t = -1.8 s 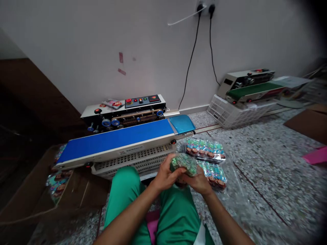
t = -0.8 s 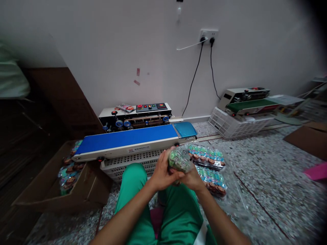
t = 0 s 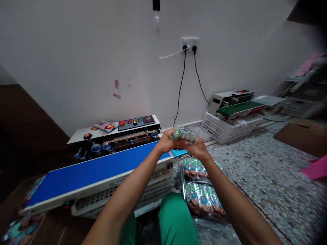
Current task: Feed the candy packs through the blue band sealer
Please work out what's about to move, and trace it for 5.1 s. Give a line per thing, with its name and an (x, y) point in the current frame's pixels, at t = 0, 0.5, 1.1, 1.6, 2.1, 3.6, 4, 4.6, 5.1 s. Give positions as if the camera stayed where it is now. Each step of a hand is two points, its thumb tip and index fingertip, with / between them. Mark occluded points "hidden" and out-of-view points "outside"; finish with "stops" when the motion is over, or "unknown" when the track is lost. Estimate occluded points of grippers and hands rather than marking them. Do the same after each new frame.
bunch of green candy packs: (183, 136) (177, 136) (176, 136) (146, 141) (139, 143) stops
green monkey candy pack: hidden hidden hidden hidden hidden hidden (149, 139) (163, 134) (155, 141)
left hand: (189, 144)/(187, 132) (181, 140)/(180, 134) (179, 142)/(178, 134) (149, 146)/(148, 142) (142, 145)/(141, 141) (143, 146)/(143, 142) (143, 145)/(142, 141) (140, 145)/(139, 141) (141, 146)/(140, 142)
right hand: (180, 143)/(183, 131) (176, 142)/(176, 135) (174, 143)/(173, 138) (150, 148)/(147, 139) (148, 135)/(146, 135) (147, 137)/(146, 136) (153, 133)/(152, 130) (170, 131)/(169, 131) (158, 135)/(159, 134)

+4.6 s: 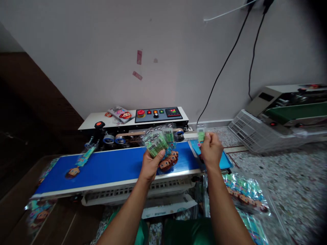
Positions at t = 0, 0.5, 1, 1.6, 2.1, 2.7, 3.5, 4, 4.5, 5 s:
bunch of green candy packs: (161, 147) (162, 149) (158, 150) (161, 151) (163, 150) (166, 152) (161, 148) (162, 148) (162, 151) (164, 152)
green monkey candy pack: (201, 141) (183, 145) (151, 151) (96, 161) (96, 161) hidden hidden hidden hidden hidden
green monkey candy pack: hidden hidden (192, 139) (180, 146) (142, 154) (142, 154) (142, 154) hidden hidden hidden
green monkey candy pack: hidden hidden hidden hidden hidden hidden (194, 148) (167, 151) (132, 156) (132, 156)
green monkey candy pack: hidden hidden hidden hidden hidden hidden hidden hidden (189, 138) (185, 145)
left hand: (165, 151)/(162, 143) (166, 152)/(163, 145) (164, 151)/(162, 146) (166, 153)/(163, 147) (168, 154)/(165, 146) (172, 156)/(170, 147) (166, 152)/(163, 147) (166, 153)/(164, 146) (167, 154)/(165, 148) (169, 155)/(167, 150)
right hand: (208, 135)/(204, 134) (187, 136)/(187, 135) (200, 133)/(195, 132) (183, 137)/(184, 135) (173, 141)/(174, 140) (185, 135)/(182, 136) (199, 136)/(196, 138) (178, 134)/(175, 133) (201, 131)/(195, 131) (189, 137)/(189, 138)

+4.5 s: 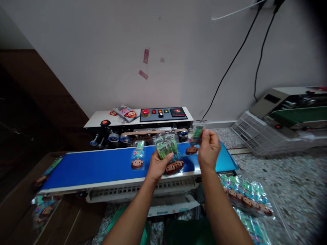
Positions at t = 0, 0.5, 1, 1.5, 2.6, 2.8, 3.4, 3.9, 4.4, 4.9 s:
bunch of green candy packs: (168, 151) (170, 151) (166, 152) (166, 152) (161, 150) (162, 149) (162, 150) (153, 148) (105, 168) (99, 161)
green monkey candy pack: (195, 139) (189, 145) (153, 148) (153, 148) hidden hidden hidden hidden hidden hidden
green monkey candy pack: hidden hidden (178, 146) (206, 145) (139, 155) (139, 155) (139, 155) hidden hidden hidden
green monkey candy pack: hidden hidden hidden hidden (183, 145) (184, 145) (199, 146) (182, 151) (182, 151) (109, 150)
left hand: (173, 154)/(170, 148) (175, 155)/(172, 149) (174, 155)/(171, 148) (172, 153)/(170, 147) (170, 151)/(170, 146) (171, 151)/(170, 146) (169, 150)/(168, 145) (162, 148)/(160, 142) (117, 168)/(118, 161) (111, 161)/(107, 162)
right hand: (208, 132)/(202, 132) (194, 137)/(193, 138) (188, 135)/(186, 135) (214, 132)/(210, 135) (189, 142)/(184, 139) (190, 142)/(185, 139) (202, 138)/(201, 139) (190, 137)/(191, 133) (183, 142)/(182, 144) (183, 144)/(182, 145)

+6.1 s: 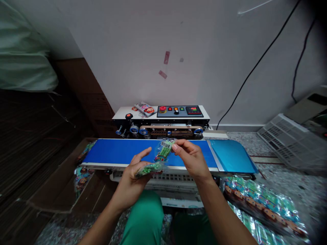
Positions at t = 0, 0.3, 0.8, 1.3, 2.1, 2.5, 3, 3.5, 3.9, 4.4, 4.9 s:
bunch of green candy packs: (150, 169) (149, 169) (150, 173) (150, 174) (162, 151) (175, 146) (173, 150) (174, 150) (171, 147) (176, 146) (169, 146)
green monkey candy pack: (163, 151) (163, 153) (166, 156) (168, 158) (172, 136) (177, 138) (182, 140) (184, 141) (182, 136) (183, 135) (179, 137)
green monkey candy pack: hidden hidden hidden hidden hidden (186, 141) (225, 142) (199, 144) (176, 144) (139, 144) (139, 144)
left hand: (156, 171)/(159, 168) (157, 174)/(161, 165) (161, 178)/(164, 168) (162, 184)/(164, 172) (174, 155)/(172, 152) (188, 150)/(185, 146) (184, 152)/(183, 151) (185, 152)/(183, 152) (183, 151)/(181, 151) (187, 153)/(184, 150) (183, 152)/(179, 148)
right hand: (174, 146)/(172, 146) (173, 146)/(171, 144) (173, 146)/(172, 141) (176, 143)/(175, 149) (175, 149)/(169, 148) (195, 137)/(191, 135) (231, 132)/(227, 133) (204, 134)/(205, 133) (182, 146)/(180, 141) (187, 144)/(185, 144) (204, 139)/(199, 136)

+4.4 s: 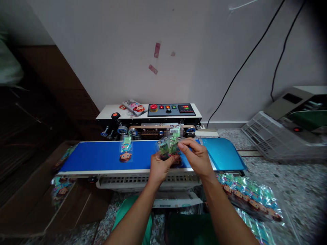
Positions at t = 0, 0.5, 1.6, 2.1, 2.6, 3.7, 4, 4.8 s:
bunch of green candy packs: (168, 149) (161, 148) (163, 151) (165, 152) (169, 154) (159, 151) (158, 151) (164, 153)
green monkey candy pack: hidden (189, 145) (181, 145) (181, 147) (185, 152) (207, 146) (199, 145) (135, 151)
left hand: (180, 156)/(177, 153) (176, 155)/(172, 150) (177, 155)/(178, 156) (178, 159)/(178, 158) (182, 161)/(182, 161) (173, 154)/(171, 151) (172, 155)/(171, 151) (176, 157)/(175, 157)
right hand: (180, 146)/(178, 146) (199, 141)/(193, 137) (192, 143)/(187, 141) (189, 149)/(189, 142) (190, 146)/(190, 149) (211, 138)/(209, 140) (203, 137)/(202, 138) (172, 153)/(171, 149)

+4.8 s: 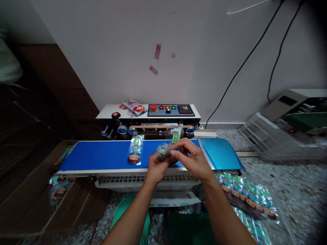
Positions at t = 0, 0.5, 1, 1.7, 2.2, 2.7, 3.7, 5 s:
green monkey candy pack: (176, 137) (172, 135) (170, 140) (177, 145) (178, 235) hidden hidden hidden
green monkey candy pack: hidden (177, 148) (202, 146) (165, 144) (165, 144) (165, 144) hidden hidden
left hand: (176, 156)/(174, 157) (175, 157)/(173, 150) (168, 153)/(169, 150) (174, 157)/(176, 156) (176, 216)/(174, 209) unknown
right hand: (172, 152)/(171, 148) (186, 145)/(185, 145) (206, 138)/(205, 138) (190, 136)/(184, 135) (186, 209)/(187, 207) unknown

